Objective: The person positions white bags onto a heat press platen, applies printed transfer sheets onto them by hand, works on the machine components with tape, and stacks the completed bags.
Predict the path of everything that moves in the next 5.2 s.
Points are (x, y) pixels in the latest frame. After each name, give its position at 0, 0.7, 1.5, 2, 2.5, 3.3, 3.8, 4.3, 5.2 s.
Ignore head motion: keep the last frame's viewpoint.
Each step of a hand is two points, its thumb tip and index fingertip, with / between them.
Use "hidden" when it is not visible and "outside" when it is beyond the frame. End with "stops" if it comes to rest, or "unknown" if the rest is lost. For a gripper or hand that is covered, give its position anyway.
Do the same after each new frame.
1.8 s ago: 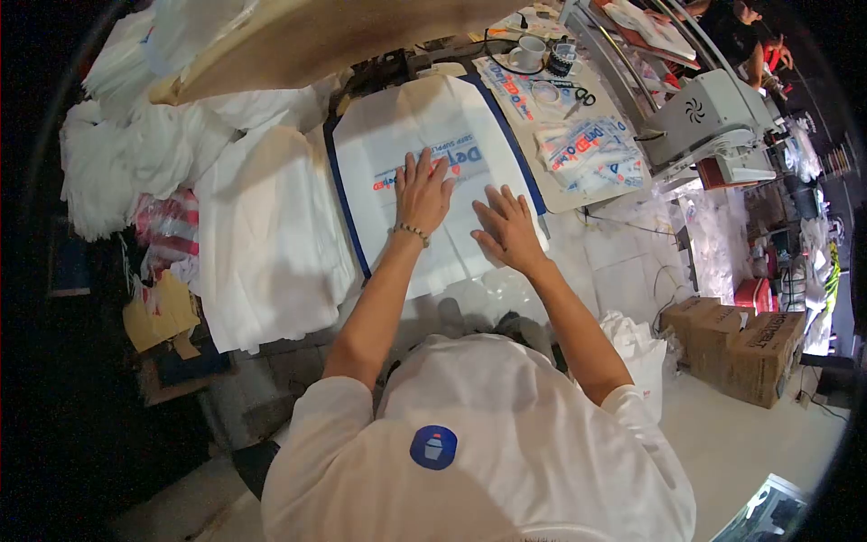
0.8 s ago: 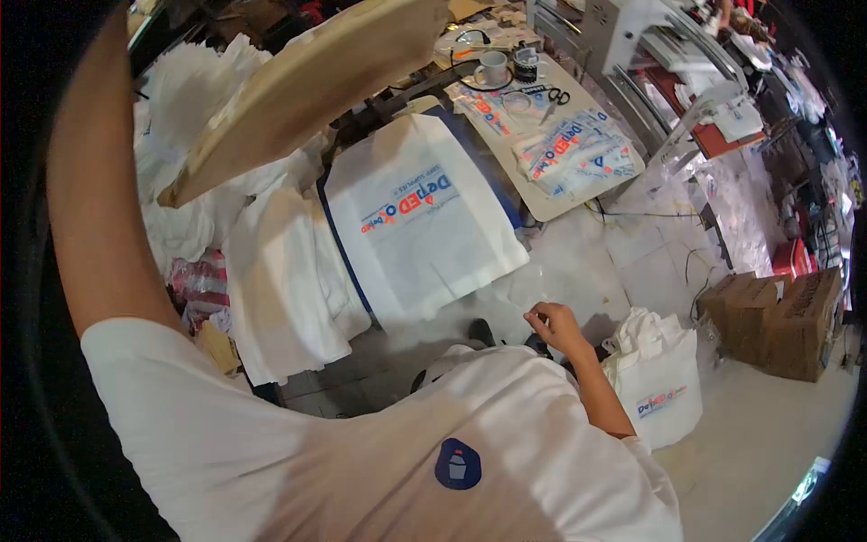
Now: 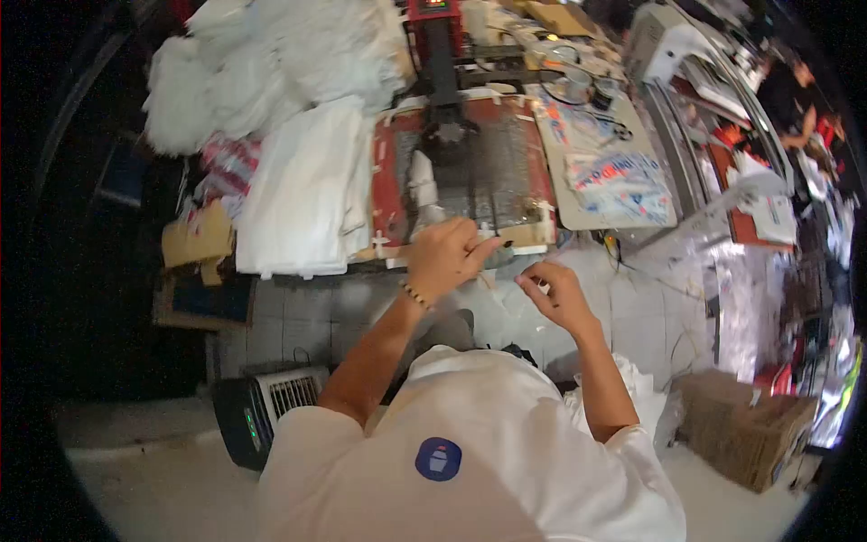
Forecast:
heat press upper plate with handle: (463, 173) (447, 169) (448, 171) (450, 166) (446, 162) (446, 162) (446, 162) (444, 167) (470, 177)
stack of blank white bags: (305, 190) (293, 187) (277, 170) (196, 166) (212, 177) (269, 192) (272, 164) (308, 184) (311, 187)
left hand: (497, 242)/(466, 246) (336, 212)/(321, 181) (261, 168)/(259, 149) (154, 181)/(155, 156) (174, 169)/(171, 133) (261, 191)/(255, 203) (213, 155)/(221, 166) (278, 163)/(256, 155) (456, 128)/(431, 128)
right hand: (519, 280)/(524, 283) (420, 236)/(430, 228) (422, 236)/(433, 229) (424, 235)/(434, 227) (318, 194)/(319, 173) (245, 182)/(240, 144) (286, 145)/(303, 129) (405, 207)/(413, 198) (444, 234)/(461, 238)

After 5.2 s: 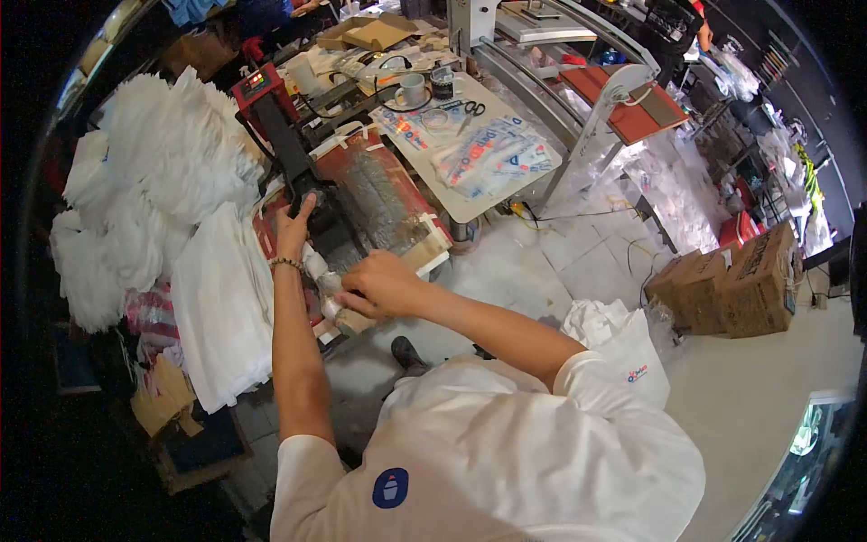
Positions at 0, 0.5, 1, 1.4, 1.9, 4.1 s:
heat press upper plate with handle: (349, 228) (348, 232) (337, 239) (330, 228) (328, 228) hidden

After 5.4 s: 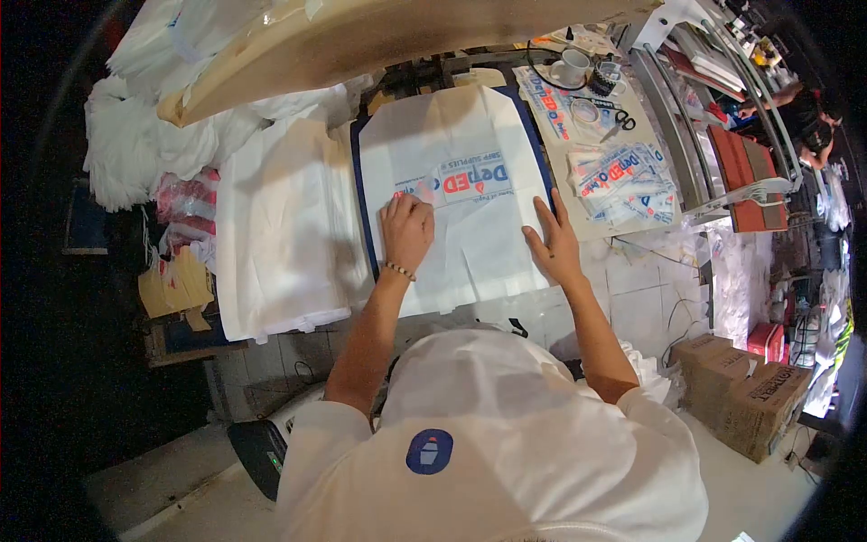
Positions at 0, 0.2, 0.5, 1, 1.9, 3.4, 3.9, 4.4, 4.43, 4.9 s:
white tote bag: (457, 201) (457, 201) (457, 201) (457, 201) (457, 201) (628, 438) (639, 443) (611, 386) stops
clear printed transfer sheet: (452, 186) (455, 185) (463, 187) (471, 193) (484, 220) hidden hidden hidden hidden hidden
left hand: (427, 209)/(427, 209) (440, 219)/(441, 220) (462, 231)/(460, 231) (475, 237)/(474, 235) (501, 272)/(499, 269) (501, 339)/(505, 331) (492, 351)/(496, 343) (384, 244)/(381, 247) (359, 230)/(356, 234) (255, 215)/(228, 220)
right hand: (527, 226)/(540, 196) (528, 226)/(539, 197) (528, 227)/(540, 198) (529, 228)/(540, 198) (531, 227)/(544, 199) (603, 433)/(602, 443) (632, 399)/(640, 414) (646, 363)/(656, 368) (645, 353)/(654, 355) (602, 218)/(608, 191)

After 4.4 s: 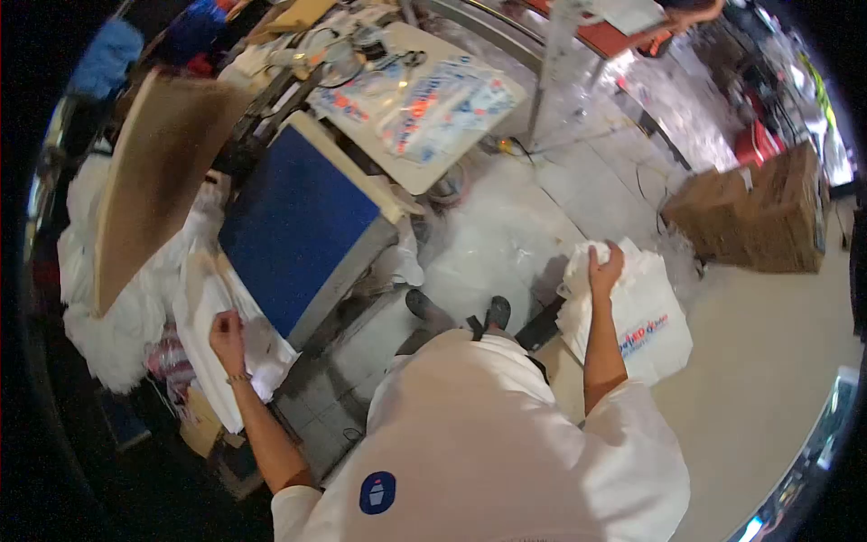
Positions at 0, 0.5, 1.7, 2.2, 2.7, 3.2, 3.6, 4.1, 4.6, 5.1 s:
heat press upper plate with handle: (160, 173) (160, 173) (160, 173) (160, 173) (160, 173) (160, 173) (157, 186) (240, 250) (295, 238) (290, 246)
white tote bag: hidden (226, 328) (203, 330) (302, 234) (305, 236) (291, 244) stops
clear printed transfer sheet: (444, 106) (438, 108) (427, 104) (393, 103) (270, 232) (278, 235) (269, 235) hidden hidden hidden
left hand: (234, 310)/(237, 313) (204, 337)/(194, 351) (182, 388)/(178, 380) (246, 271)/(246, 270) (244, 279)/(231, 279) (84, 237)/(70, 222) (71, 179)/(61, 182) (147, 340)/(130, 349) (312, 307)/(305, 326) (238, 323)/(222, 327)
right hand: (589, 244)/(605, 239) (434, 156)/(418, 130) (439, 88)/(441, 89) (386, 106)/(389, 99) (268, 278)/(253, 261) (282, 264)/(270, 237) (281, 269)/(269, 242) (431, 317)/(440, 312) (368, 321)/(374, 312) (269, 342)/(272, 328)

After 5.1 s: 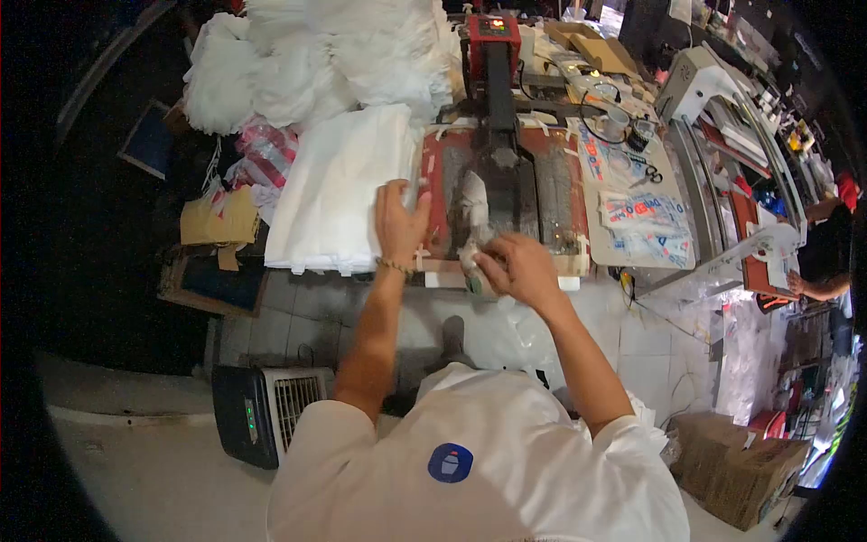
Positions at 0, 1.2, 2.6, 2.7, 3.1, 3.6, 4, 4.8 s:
heat press upper plate with handle: (501, 201) (518, 201) (518, 204) stops
left hand: (430, 203)/(412, 189) (528, 175)/(526, 168) (528, 181)/(521, 173) stops
right hand: (484, 252)/(491, 244) (481, 254)/(502, 260) stops

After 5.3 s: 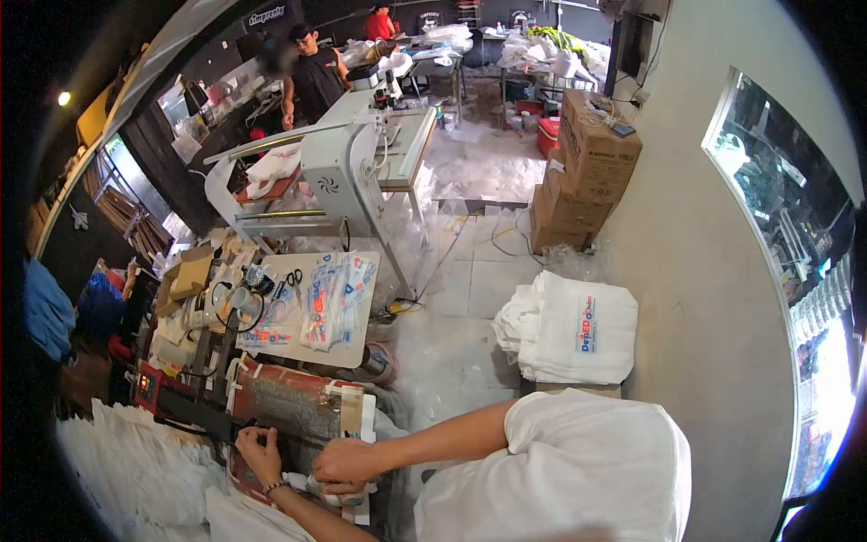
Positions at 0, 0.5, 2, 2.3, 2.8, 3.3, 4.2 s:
heat press upper plate with handle: (298, 428) (300, 428) (307, 430) (303, 424) (304, 424) (304, 424) (275, 436)
left hand: (272, 426)/(265, 434) (270, 424)/(266, 434) (272, 431)/(262, 432) (267, 429)/(259, 429) (267, 429)/(260, 430) (268, 429)/(262, 431) (173, 463)/(176, 458)
right hand: (331, 489)/(335, 475) (331, 488)/(334, 475) (329, 484)/(333, 473) (334, 485)/(333, 475) (335, 486)/(335, 475) (332, 486)/(335, 476) (214, 513)/(222, 477)

